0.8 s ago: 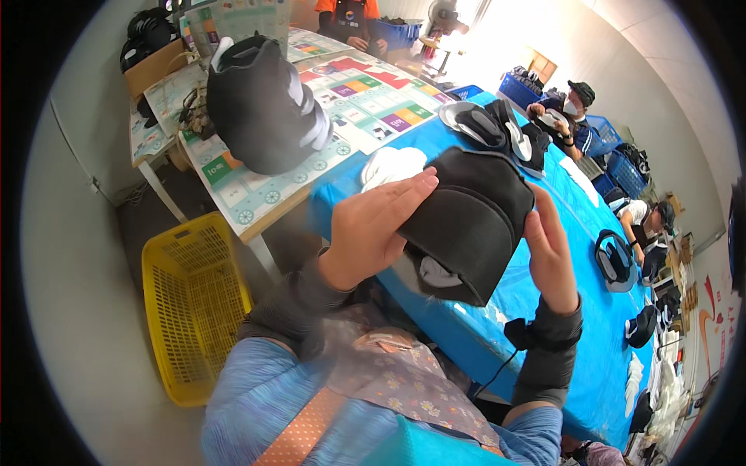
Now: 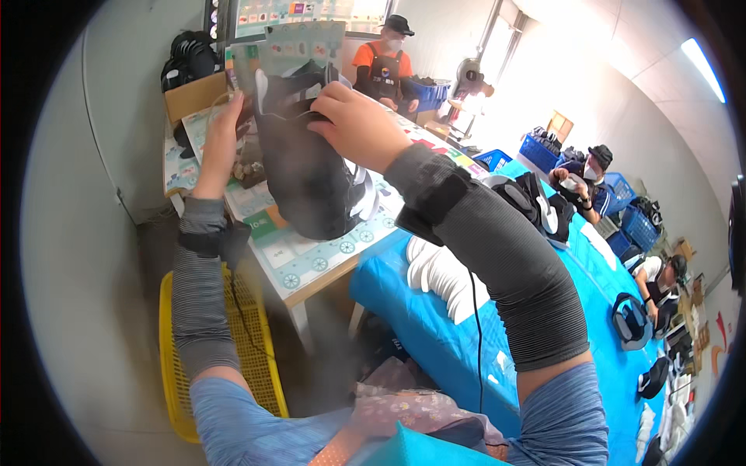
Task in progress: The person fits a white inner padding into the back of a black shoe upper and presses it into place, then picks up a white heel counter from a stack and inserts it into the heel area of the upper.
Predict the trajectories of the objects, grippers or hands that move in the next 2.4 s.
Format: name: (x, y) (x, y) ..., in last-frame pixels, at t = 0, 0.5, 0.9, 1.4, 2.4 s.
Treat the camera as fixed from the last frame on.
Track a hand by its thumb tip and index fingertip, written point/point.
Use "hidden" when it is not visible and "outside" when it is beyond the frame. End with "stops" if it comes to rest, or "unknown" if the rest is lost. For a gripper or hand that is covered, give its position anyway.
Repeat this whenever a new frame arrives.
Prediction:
black cap-shaped fabric upper with white padding: (291, 126) (288, 118) (282, 125) (320, 130) (320, 130)
left hand: (237, 99)/(251, 97) (277, 74)/(276, 82) (264, 80)/(268, 92) (229, 112)/(249, 111) (447, 302)/(453, 278)
right hand: (308, 125)/(312, 112) (316, 101)/(315, 94) (295, 99)/(297, 101) (544, 211)/(496, 196) (622, 384)/(635, 356)

